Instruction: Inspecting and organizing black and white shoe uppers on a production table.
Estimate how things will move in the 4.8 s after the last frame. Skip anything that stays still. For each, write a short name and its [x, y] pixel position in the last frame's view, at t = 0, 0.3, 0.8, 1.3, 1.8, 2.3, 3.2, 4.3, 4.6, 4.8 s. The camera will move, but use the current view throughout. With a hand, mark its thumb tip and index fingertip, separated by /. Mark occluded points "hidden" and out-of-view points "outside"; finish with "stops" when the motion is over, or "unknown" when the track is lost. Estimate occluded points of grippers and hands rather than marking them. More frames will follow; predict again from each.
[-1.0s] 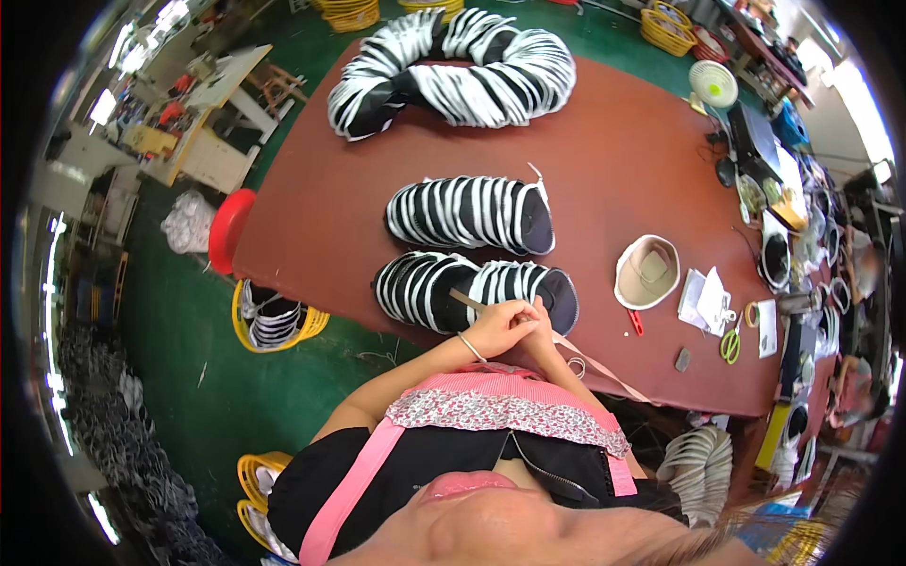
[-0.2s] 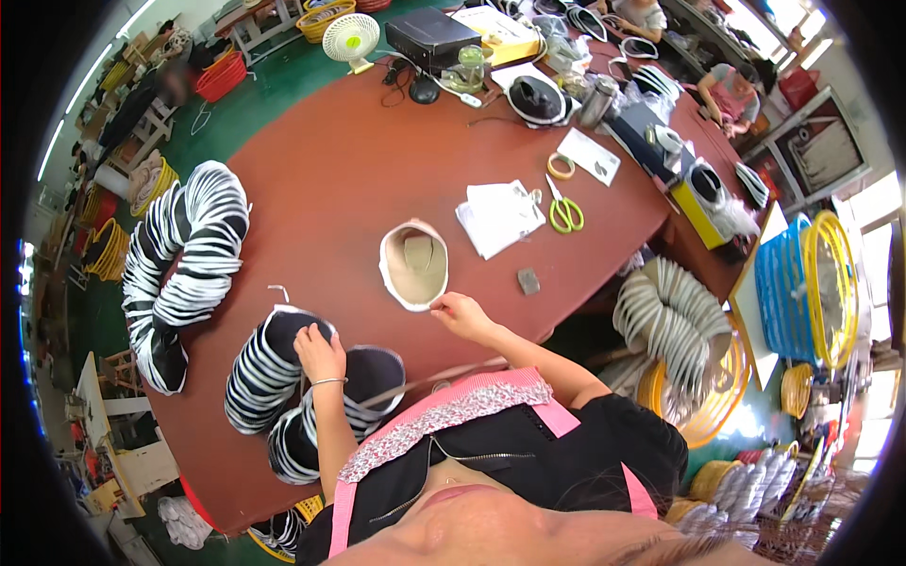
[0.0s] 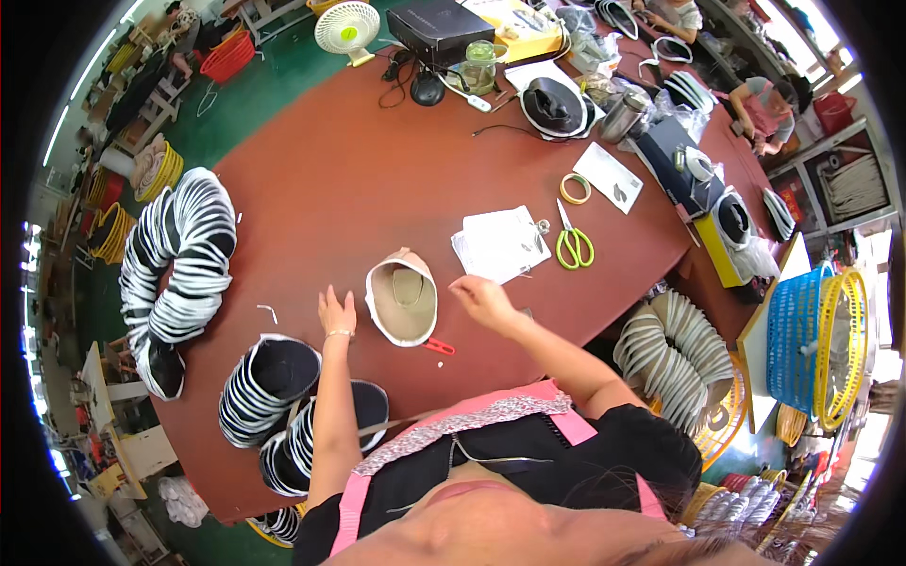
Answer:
black gooseneck microphone: [440, 76] [440, 76] [440, 76] [457, 98] [449, 97] [444, 96] [449, 94] stops
left hand: [345, 297]/[324, 287] [356, 241]/[331, 232] [354, 250]/[334, 234] stops
right hand: [452, 292]/[451, 289] [472, 192]/[468, 179] [435, 132]/[427, 110] [444, 84]/[449, 74] [434, 85]/[435, 83] [437, 79]/[432, 81] stops

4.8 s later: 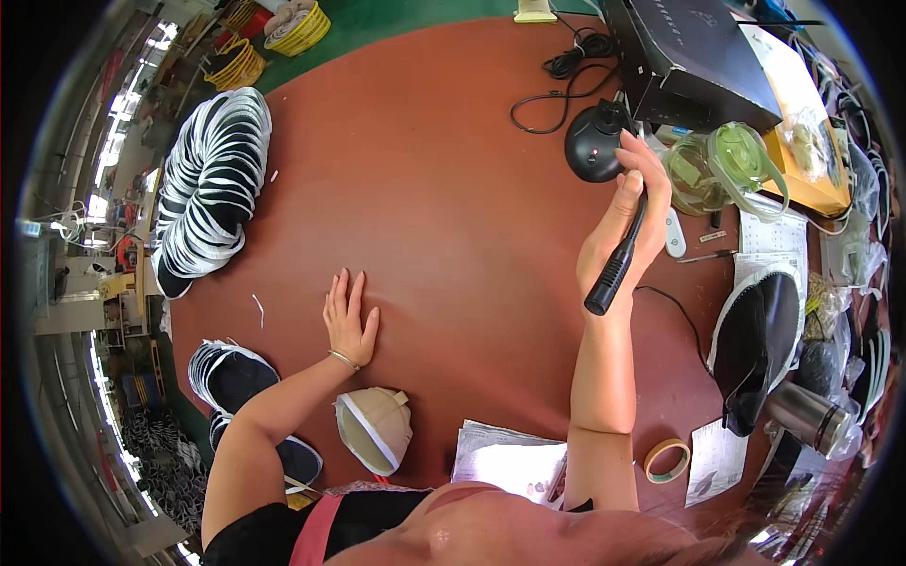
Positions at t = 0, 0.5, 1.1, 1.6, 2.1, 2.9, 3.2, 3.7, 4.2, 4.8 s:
black gooseneck microphone: [641, 207] [632, 200] [628, 202] [632, 206] [637, 199] [624, 203] [627, 191] [623, 197] [631, 202] [631, 202]
right hand: [636, 171]/[623, 149] [631, 166]/[617, 144] [629, 166]/[618, 147] [602, 190]/[620, 157] [616, 177]/[617, 150] [581, 186]/[610, 156] [597, 180]/[609, 147] [577, 182]/[609, 156] [581, 164]/[656, 151] [561, 180]/[581, 143]

